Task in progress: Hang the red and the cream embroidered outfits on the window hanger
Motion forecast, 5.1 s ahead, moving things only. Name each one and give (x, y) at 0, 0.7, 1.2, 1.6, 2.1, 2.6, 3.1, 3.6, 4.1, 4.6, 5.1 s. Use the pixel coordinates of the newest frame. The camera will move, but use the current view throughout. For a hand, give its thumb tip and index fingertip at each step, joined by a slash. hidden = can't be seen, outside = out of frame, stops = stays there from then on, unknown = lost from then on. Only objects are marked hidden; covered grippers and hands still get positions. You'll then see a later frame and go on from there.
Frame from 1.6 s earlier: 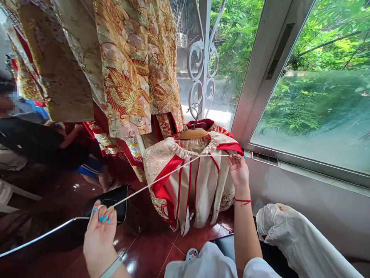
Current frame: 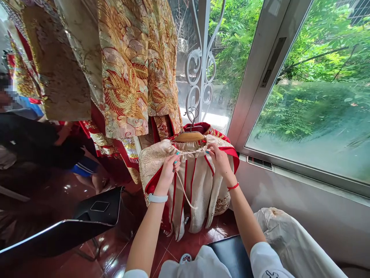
left hand: (183, 155)/(175, 163) (186, 156)/(190, 146) (189, 156)/(196, 149) (181, 155)/(184, 157) (184, 159)/(182, 160) (183, 166)/(184, 165) (183, 171)/(186, 166) (183, 173)/(187, 166) (179, 175)/(183, 163) (150, 155)/(147, 150) (149, 153)/(148, 147)
right hand: (209, 152)/(205, 150) (202, 146)/(201, 146) (192, 151)/(190, 154) (207, 146)/(202, 148) (208, 147)/(206, 153) (214, 147)/(212, 150) (219, 153)/(219, 154) (218, 141)/(218, 142) (223, 155)/(221, 152) (231, 148)/(225, 147) (232, 152)/(227, 148)

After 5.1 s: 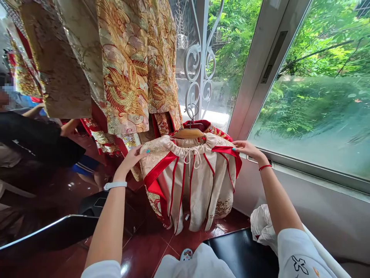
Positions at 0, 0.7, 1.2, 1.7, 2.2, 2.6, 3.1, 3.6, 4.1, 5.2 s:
cream skirt with red trim and drawstring: (189, 179) (187, 178) (188, 176) (187, 174) (188, 174) (188, 174) (186, 175) (185, 174) stops
cream jacket with gold embroidery: (272, 225) (272, 225) (272, 225) (272, 225) (272, 225) (272, 225) (272, 225) (272, 225) (272, 225) (300, 233)
left hand: (150, 150)/(149, 145) (153, 135)/(152, 141) (152, 157)/(145, 147) (156, 164)/(141, 146) (157, 172)/(138, 159) (144, 180)/(141, 174) (134, 179)/(134, 170) (157, 166)/(156, 152) (152, 224)/(151, 211) (175, 238)/(179, 232)
right hand: (231, 149)/(227, 145) (220, 134)/(218, 136) (221, 147)/(221, 140) (224, 158)/(228, 142) (227, 161)/(234, 151) (232, 166)/(235, 162) (236, 162)/(235, 148) (226, 148)/(220, 139) (300, 235)/(312, 228) (355, 273)/(361, 250)

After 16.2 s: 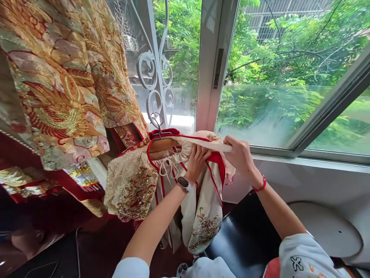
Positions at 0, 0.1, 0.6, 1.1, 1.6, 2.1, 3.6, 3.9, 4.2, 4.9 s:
cream skirt with red trim and drawstring: (194, 201) (194, 201) (182, 202) (186, 200) (169, 200) stops
left hand: (201, 158)/(210, 148) (202, 159)/(209, 150) (205, 163)/(208, 155) (205, 172)/(208, 165) (187, 152)/(185, 143) (200, 148)/(202, 143) (192, 137)/(191, 138) (192, 146)/(194, 141) (154, 187)/(144, 183) (162, 198)/(160, 188)
right hand: (226, 148)/(226, 148) (224, 159)/(225, 159) (216, 170)/(213, 165) (229, 192)/(225, 177) (205, 198)/(207, 183) (220, 179)/(217, 180) (203, 173)/(199, 178) (186, 179)/(185, 177) (198, 184)/(197, 185) (196, 186)/(193, 186)

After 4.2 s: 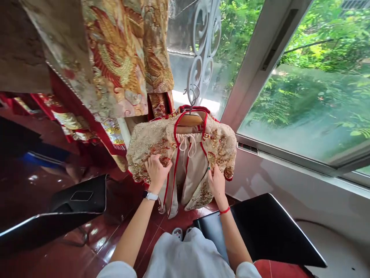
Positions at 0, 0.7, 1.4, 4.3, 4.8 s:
cream jacket with gold embroidery: (171, 148) (171, 151) (176, 147) (174, 159) (174, 156)
left hand: (169, 162)/(161, 155) (175, 174)/(175, 164) (140, 195)/(141, 187) (165, 193)/(163, 188) (162, 185)/(156, 184)
right hand: (211, 172)/(210, 173) (208, 173)/(205, 173) (216, 173)/(224, 165) (192, 145)/(191, 137) (209, 167)/(220, 159)

